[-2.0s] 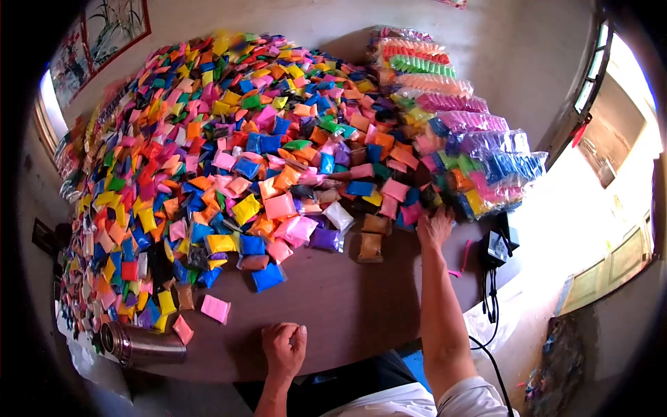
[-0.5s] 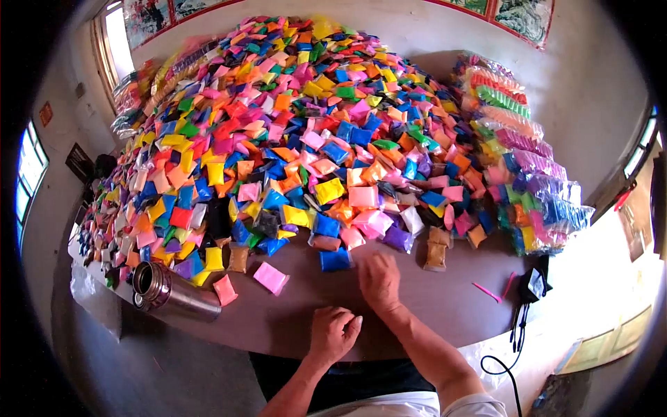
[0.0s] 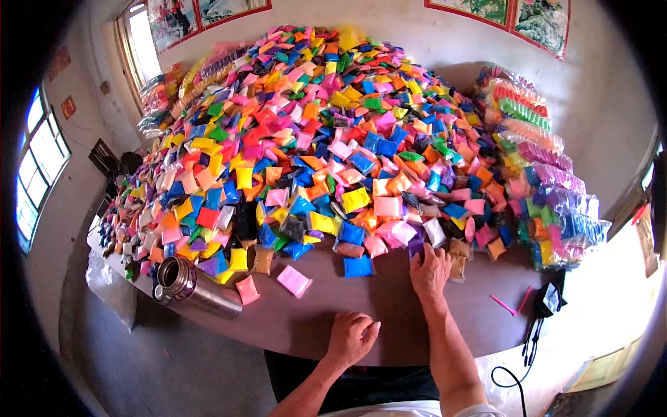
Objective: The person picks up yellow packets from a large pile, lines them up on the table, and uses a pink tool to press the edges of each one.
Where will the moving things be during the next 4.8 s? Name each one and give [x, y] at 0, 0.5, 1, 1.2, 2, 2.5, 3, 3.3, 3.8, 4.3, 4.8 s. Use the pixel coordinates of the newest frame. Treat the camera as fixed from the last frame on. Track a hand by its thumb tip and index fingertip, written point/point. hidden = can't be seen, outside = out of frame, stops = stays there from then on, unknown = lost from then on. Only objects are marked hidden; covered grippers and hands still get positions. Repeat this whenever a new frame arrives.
yellow packet: [322, 223] [322, 223] [322, 223] [322, 223] [322, 223] [327, 218] [374, 309] [372, 304] [379, 310] stops
right hand: [419, 253]/[429, 241] [416, 259]/[427, 245] [416, 256]/[422, 245] [400, 260]/[404, 249] [333, 240]/[334, 228] [331, 226]/[331, 211] [389, 321]/[375, 299] [404, 305]/[399, 287] [381, 309]/[374, 305] [375, 310]/[372, 310] [374, 312]/[370, 312]

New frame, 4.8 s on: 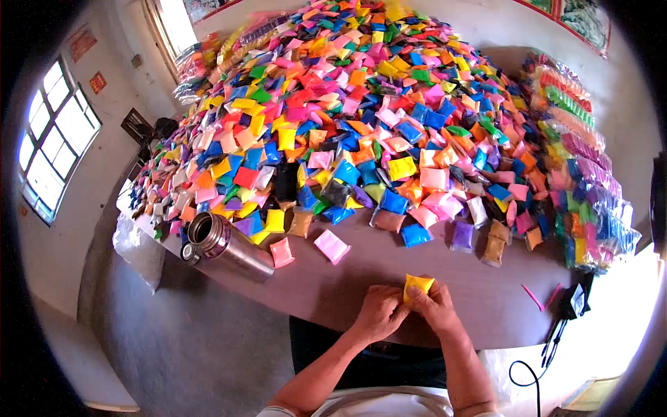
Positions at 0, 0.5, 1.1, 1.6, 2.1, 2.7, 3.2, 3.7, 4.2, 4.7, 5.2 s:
yellow packet: [417, 289] [418, 288] [366, 255] [345, 252] [358, 257] [400, 282] [384, 256] [350, 262] stops
yellow packet: hidden hidden hidden hidden hidden hidden hidden hidden hidden [377, 190] [398, 163]
pink packet: [332, 246] [332, 246] [332, 246] [356, 228] stops
black packet: [336, 193] [336, 193] [336, 193] [336, 193] [336, 193] [336, 193] [336, 193] [336, 193] [336, 199] [332, 221] [332, 221]
left hand: [413, 301]/[404, 300] [412, 299]/[403, 299] [410, 303]/[404, 301] [408, 306]/[406, 301] [406, 305]/[405, 300] [403, 297]/[402, 295] [409, 306]/[403, 304] [405, 306]/[400, 304] [403, 303]/[399, 305] [398, 298]/[395, 307] [403, 302]/[397, 304]
right hand: [412, 285]/[407, 286] [418, 281]/[412, 283] [361, 250]/[361, 245] [341, 251]/[344, 238] [358, 245]/[355, 246] [401, 277]/[399, 271] [383, 252]/[386, 242] [360, 243]/[361, 233] [354, 204]/[350, 188] [386, 192]/[382, 191] [410, 163]/[404, 162]

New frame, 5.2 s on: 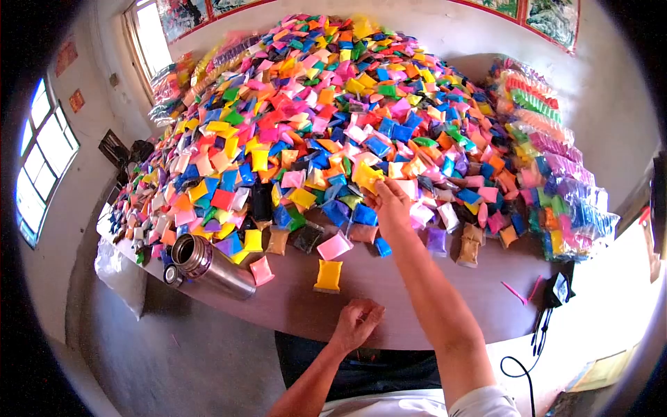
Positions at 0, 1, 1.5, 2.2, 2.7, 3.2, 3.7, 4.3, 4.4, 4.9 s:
yellow packet: [367, 177] [391, 301] [396, 300] [394, 296] stops
right hand: [379, 177]/[373, 176] [392, 292]/[385, 292] [392, 297]/[388, 296] [392, 289]/[387, 294] [388, 295]/[385, 296] [394, 291]/[390, 292] [392, 291]/[388, 290] [391, 294]/[383, 295] [393, 292]/[384, 292] [401, 285]/[388, 290]

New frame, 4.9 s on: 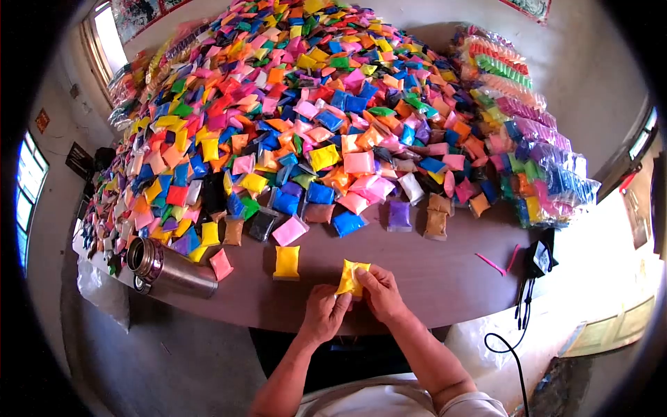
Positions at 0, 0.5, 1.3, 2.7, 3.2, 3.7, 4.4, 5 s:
yellow packet: [353, 277] [354, 279] [317, 260] [290, 266] stops
left hand: [347, 291]/[348, 298] [350, 292]/[348, 300] [356, 300]/[350, 300] stops
right hand: [361, 266]/[349, 273] [352, 276]/[347, 272] [319, 256]/[329, 235] [461, 181]/[462, 170] [451, 167]/[455, 158] [472, 172]/[476, 170] [398, 174]/[403, 153] [465, 161]/[467, 149]

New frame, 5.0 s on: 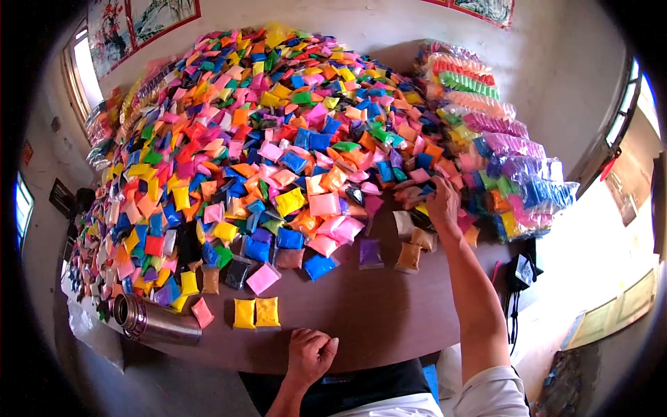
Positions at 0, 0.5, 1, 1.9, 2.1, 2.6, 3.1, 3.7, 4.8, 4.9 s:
right hand: [433, 188]/[435, 175] [351, 209]/[353, 191] [431, 191]/[432, 181] [421, 187]/[424, 173] [452, 195]/[460, 186] [467, 226]/[491, 230] [432, 199]/[439, 197] [305, 233]/[306, 201] [297, 195]/[303, 168] [278, 212]/[281, 182]

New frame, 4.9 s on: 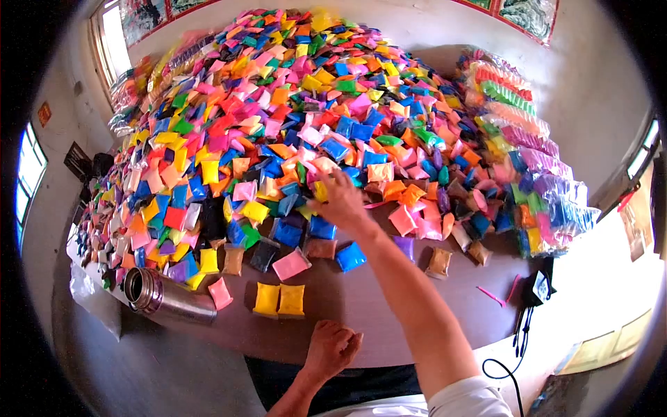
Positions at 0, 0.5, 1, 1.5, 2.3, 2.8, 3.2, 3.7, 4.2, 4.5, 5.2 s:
yellow packet: [321, 191] [360, 192] [400, 193] stops
orange packet: hidden hidden hidden [303, 192] [363, 209] [350, 208] [353, 203] [357, 196] stops
left hand: [359, 335]/[352, 338] [359, 336]/[352, 339] [360, 337]/[349, 341] [361, 336]/[351, 339] [361, 335]/[351, 339] [360, 338]/[351, 342] [359, 341]/[351, 342] [365, 336]/[355, 338] [367, 340]/[353, 337] [372, 342]/[360, 339] [382, 330]/[378, 326]
right hand: [316, 198]/[323, 168] [370, 193]/[363, 186] [331, 170]/[344, 141] [317, 189]/[309, 175] [367, 199]/[370, 194] [345, 189]/[353, 191] [360, 169]/[361, 167] [319, 227]/[319, 224] [316, 256]/[314, 249] [315, 258]/[314, 252] [266, 213]/[265, 205]

